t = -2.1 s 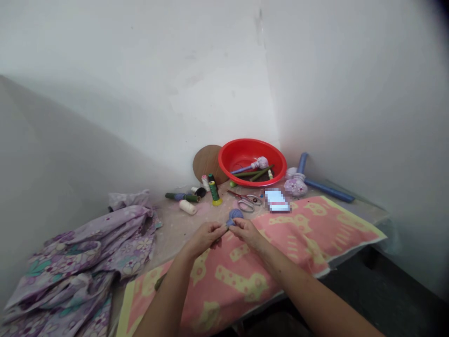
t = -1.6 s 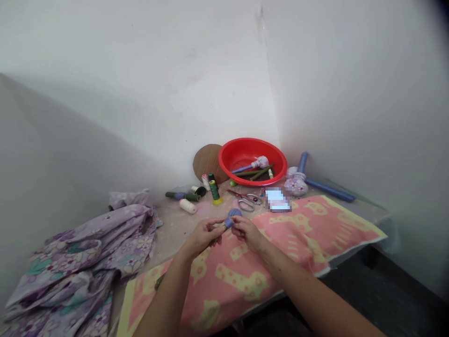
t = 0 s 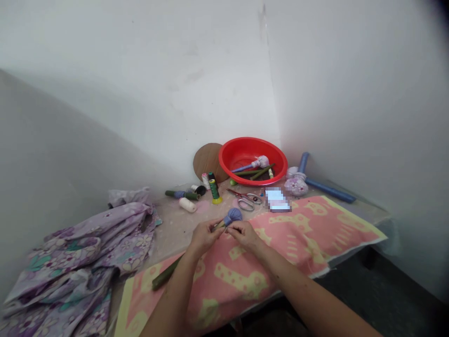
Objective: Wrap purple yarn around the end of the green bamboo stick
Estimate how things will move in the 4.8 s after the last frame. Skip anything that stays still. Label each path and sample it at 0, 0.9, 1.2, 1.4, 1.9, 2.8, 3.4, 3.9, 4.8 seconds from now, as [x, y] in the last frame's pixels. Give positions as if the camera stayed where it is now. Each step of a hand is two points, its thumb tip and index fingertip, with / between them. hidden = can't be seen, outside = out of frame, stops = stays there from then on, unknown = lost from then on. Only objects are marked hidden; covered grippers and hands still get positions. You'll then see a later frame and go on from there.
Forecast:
green bamboo stick: [191, 252] [184, 260] [186, 261] [186, 262] [190, 260] [189, 255] [188, 257] [186, 262] [188, 264]
left hand: [224, 229]/[224, 220] [224, 246]/[227, 238] [226, 250]/[230, 241] [225, 254]/[230, 246] [225, 248]/[227, 239] [221, 234]/[222, 225] [221, 236]/[222, 226] [221, 243]/[224, 236] [223, 255]/[226, 244]

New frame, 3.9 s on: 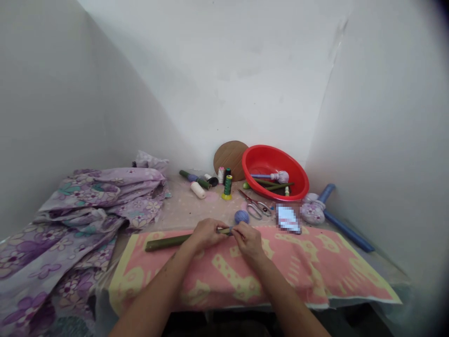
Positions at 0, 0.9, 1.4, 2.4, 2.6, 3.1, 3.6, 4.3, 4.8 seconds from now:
left hand: [226, 235]/[229, 230] [227, 247]/[231, 238] [226, 241]/[230, 232] [226, 231]/[228, 224] [226, 231]/[227, 223] [223, 232]/[227, 226] [224, 240]/[226, 233] [223, 252]/[228, 248] [231, 246]/[235, 239]
right hand: [235, 231]/[232, 235] [232, 232]/[233, 236] [235, 231]/[233, 234] [230, 235]/[229, 243] [230, 235]/[230, 245] [231, 236]/[229, 241] [231, 233]/[229, 236] [230, 237]/[232, 243] [233, 232]/[234, 237]

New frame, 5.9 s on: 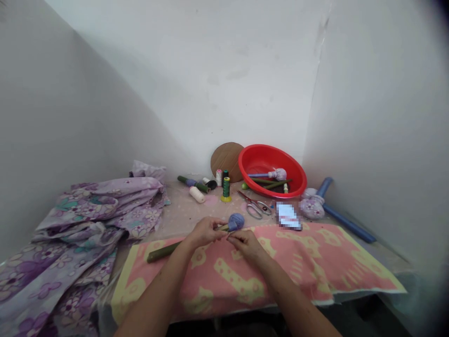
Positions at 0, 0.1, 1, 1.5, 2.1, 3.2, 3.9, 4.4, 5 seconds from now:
green bamboo stick: [192, 242] [191, 242] [185, 245] [187, 245] [190, 248] [188, 253] [187, 253] stops
left hand: [227, 235]/[230, 226] [227, 234]/[229, 225] [226, 240]/[226, 237] [227, 251]/[230, 245] [229, 255]/[229, 252] [227, 231]/[226, 223] [226, 232]/[223, 224] [224, 234]/[224, 226] [223, 234]/[223, 226]
right hand: [230, 239]/[230, 248] [230, 239]/[228, 246] [231, 237]/[230, 239] [231, 236]/[233, 242] [233, 239]/[236, 244] [232, 234]/[229, 238] [232, 237]/[226, 235] stops

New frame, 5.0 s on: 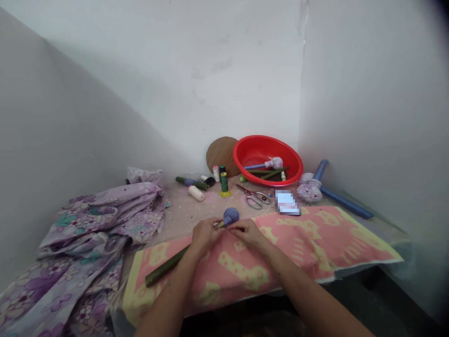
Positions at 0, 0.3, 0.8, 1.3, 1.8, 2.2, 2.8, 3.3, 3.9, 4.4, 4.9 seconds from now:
left hand: [224, 229]/[223, 221] [223, 230]/[223, 224] [226, 238]/[226, 232] [226, 251]/[229, 246] [229, 246]/[232, 236] [228, 233]/[228, 222] [225, 227]/[226, 219] [226, 227]/[226, 221] [221, 234]/[223, 227] [221, 246]/[227, 239] [226, 247]/[226, 244]

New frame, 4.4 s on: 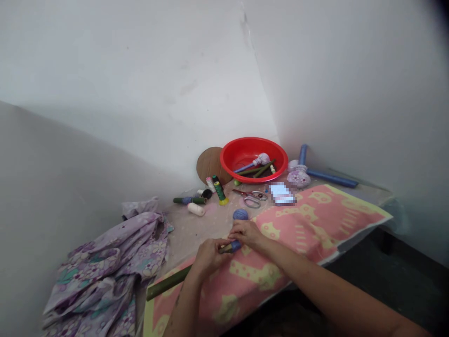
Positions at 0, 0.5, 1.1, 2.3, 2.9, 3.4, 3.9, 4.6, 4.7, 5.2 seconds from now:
green bamboo stick: [192, 270] [198, 270] [201, 267] [199, 263] stops
left hand: [229, 255]/[233, 247] [232, 255]/[232, 253] [232, 242]/[230, 233] [228, 237]/[229, 232] stops

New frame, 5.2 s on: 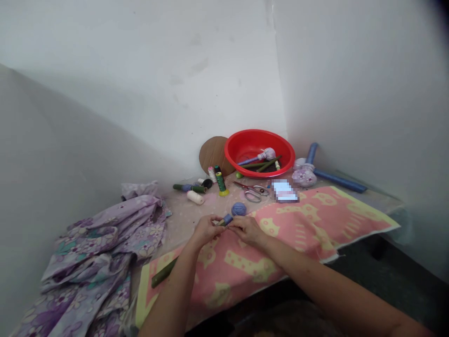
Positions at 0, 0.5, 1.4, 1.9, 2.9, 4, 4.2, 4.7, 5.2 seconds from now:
left hand: [226, 229]/[225, 223] [226, 235]/[225, 231] [227, 249]/[229, 243] [229, 236]/[230, 228] [225, 226]/[227, 217] [228, 229]/[228, 223] [228, 229]/[226, 222] [224, 232]/[224, 225] [226, 239]/[227, 233]

